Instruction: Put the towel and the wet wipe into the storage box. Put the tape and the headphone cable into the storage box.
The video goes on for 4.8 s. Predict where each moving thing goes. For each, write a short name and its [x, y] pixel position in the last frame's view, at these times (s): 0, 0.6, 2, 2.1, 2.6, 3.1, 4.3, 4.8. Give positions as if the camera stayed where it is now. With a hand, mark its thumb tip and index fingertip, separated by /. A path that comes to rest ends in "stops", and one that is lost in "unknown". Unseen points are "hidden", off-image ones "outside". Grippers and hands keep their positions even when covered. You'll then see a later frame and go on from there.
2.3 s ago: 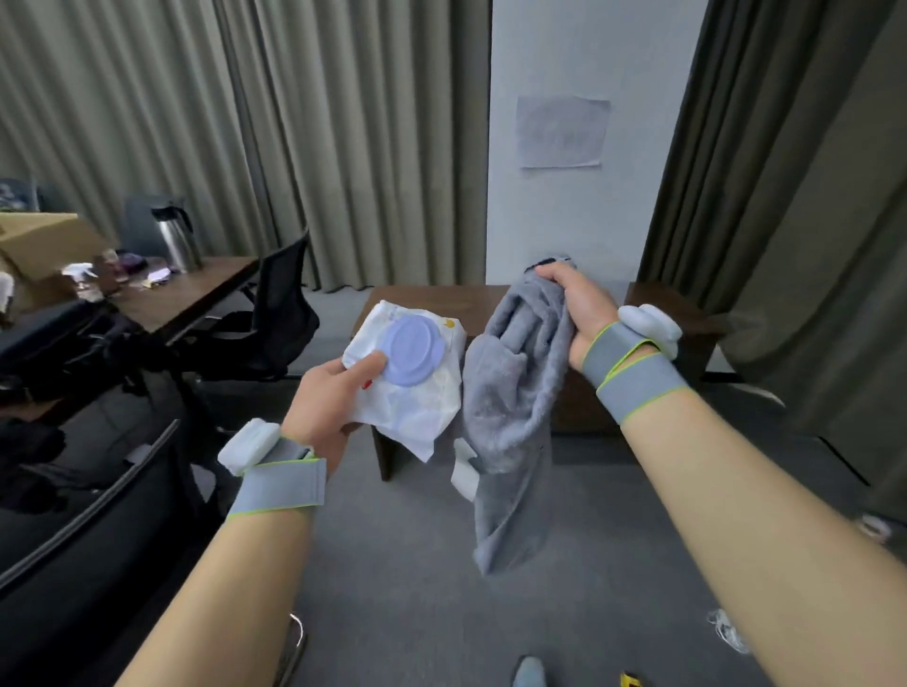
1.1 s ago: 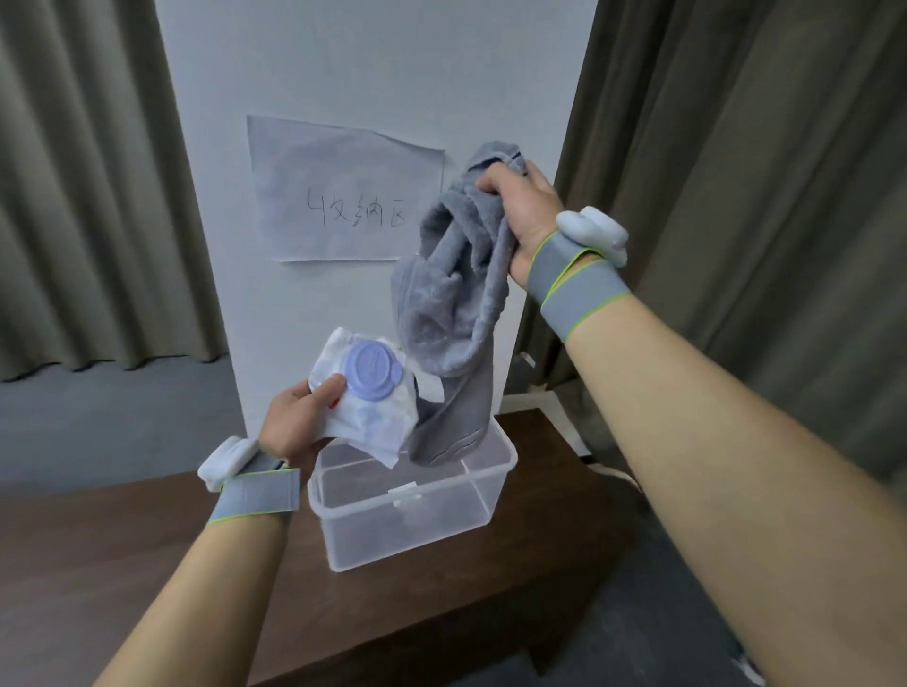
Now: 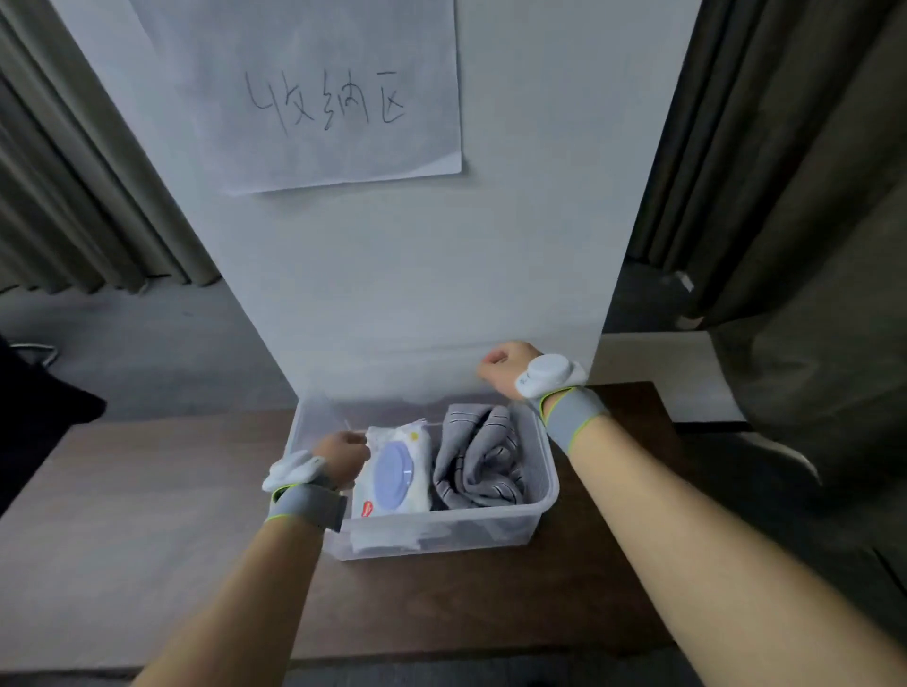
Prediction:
left hand: [363, 459]/[373, 445] [505, 419]/[516, 417] outside outside outside outside outside outside
right hand: [481, 371]/[476, 369] [594, 468]/[581, 468] unknown

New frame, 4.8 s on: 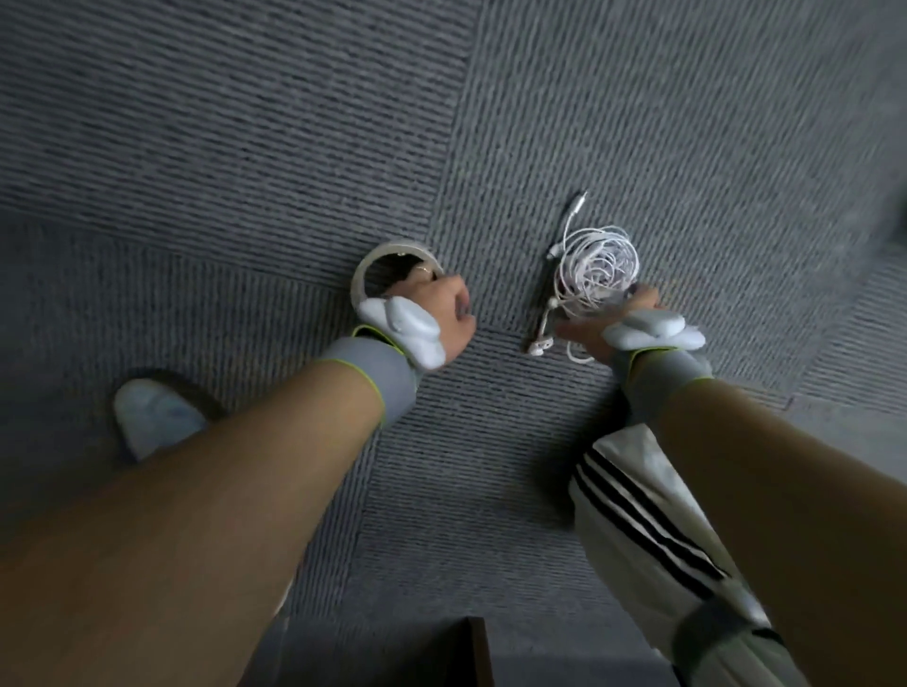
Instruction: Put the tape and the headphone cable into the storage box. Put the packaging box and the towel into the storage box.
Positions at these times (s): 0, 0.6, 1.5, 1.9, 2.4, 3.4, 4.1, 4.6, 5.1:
roll of tape: [395, 280] [607, 77] hidden hidden hidden hidden hidden hidden hidden
white headphone cable: [594, 272] outside hidden hidden hidden hidden hidden hidden hidden

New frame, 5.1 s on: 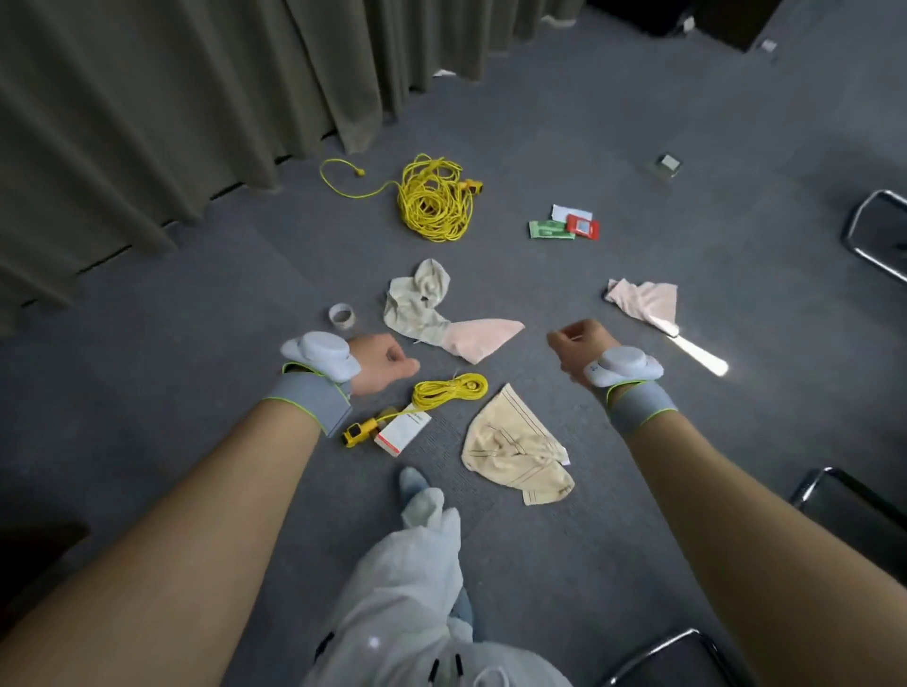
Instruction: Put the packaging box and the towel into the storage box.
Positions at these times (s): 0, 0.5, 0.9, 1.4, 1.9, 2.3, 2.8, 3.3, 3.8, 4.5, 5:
white MiFi packaging box: [402, 429] [402, 429] [402, 429] [413, 435] [423, 440] [444, 405] [374, 342] [196, 271] outside hidden hidden
cream towel with dark stripes: [516, 448] [516, 448] [516, 448] [509, 439] [515, 421] [491, 397] [414, 328] [250, 221] outside hidden hidden
left hand: [416, 362]/[402, 372] [407, 376]/[407, 378] [447, 423]/[432, 431] unknown
right hand: [544, 329]/[553, 353] [526, 337]/[536, 347] [516, 384]/[526, 403] [516, 455]/[528, 446] [523, 400]/[527, 416] [492, 368]/[492, 377] [396, 291]/[402, 303] [237, 183]/[240, 176] outside unknown

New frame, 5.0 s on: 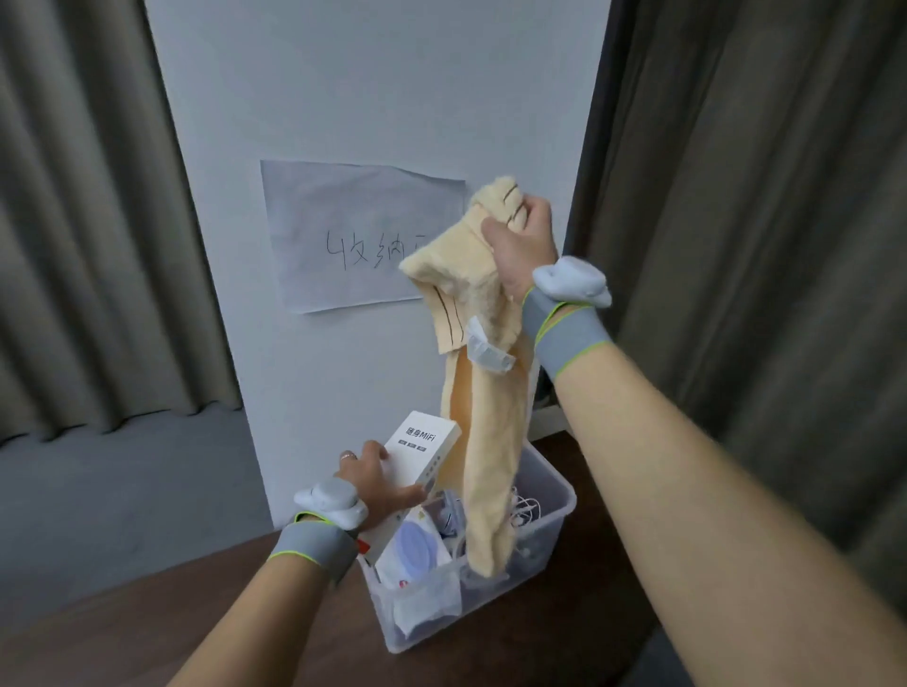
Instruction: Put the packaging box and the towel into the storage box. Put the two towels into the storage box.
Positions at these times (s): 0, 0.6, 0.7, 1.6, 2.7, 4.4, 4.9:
white MiFi packaging box: [408, 470] [428, 469] [420, 449] [414, 513] hidden hidden hidden
cream towel with dark stripes: [485, 361] [480, 486] [475, 485] [467, 479] hidden hidden hidden
left hand: [427, 483]/[381, 453] [443, 475]/[397, 469] [441, 459]/[397, 459] [570, 489]/[558, 499] unknown
right hand: [488, 224]/[505, 202] [521, 440]/[516, 435] [512, 439]/[514, 438] [658, 569]/[663, 567] unknown

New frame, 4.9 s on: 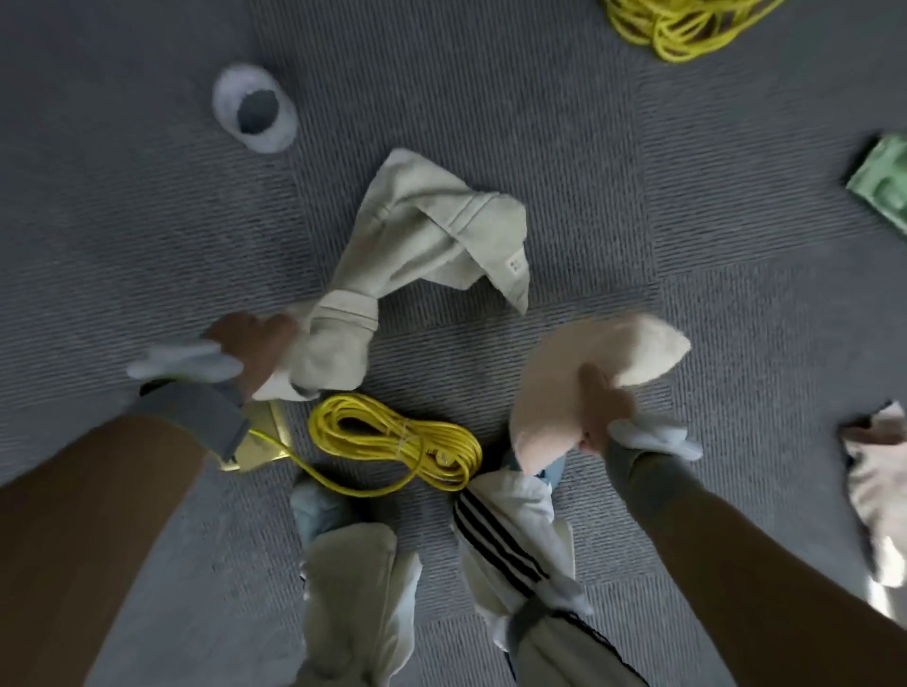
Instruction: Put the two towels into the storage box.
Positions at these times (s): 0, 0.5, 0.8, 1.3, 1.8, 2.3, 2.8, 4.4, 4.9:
small pink towel: [446, 353] [272, 320] outside hidden hidden hidden hidden hidden hidden

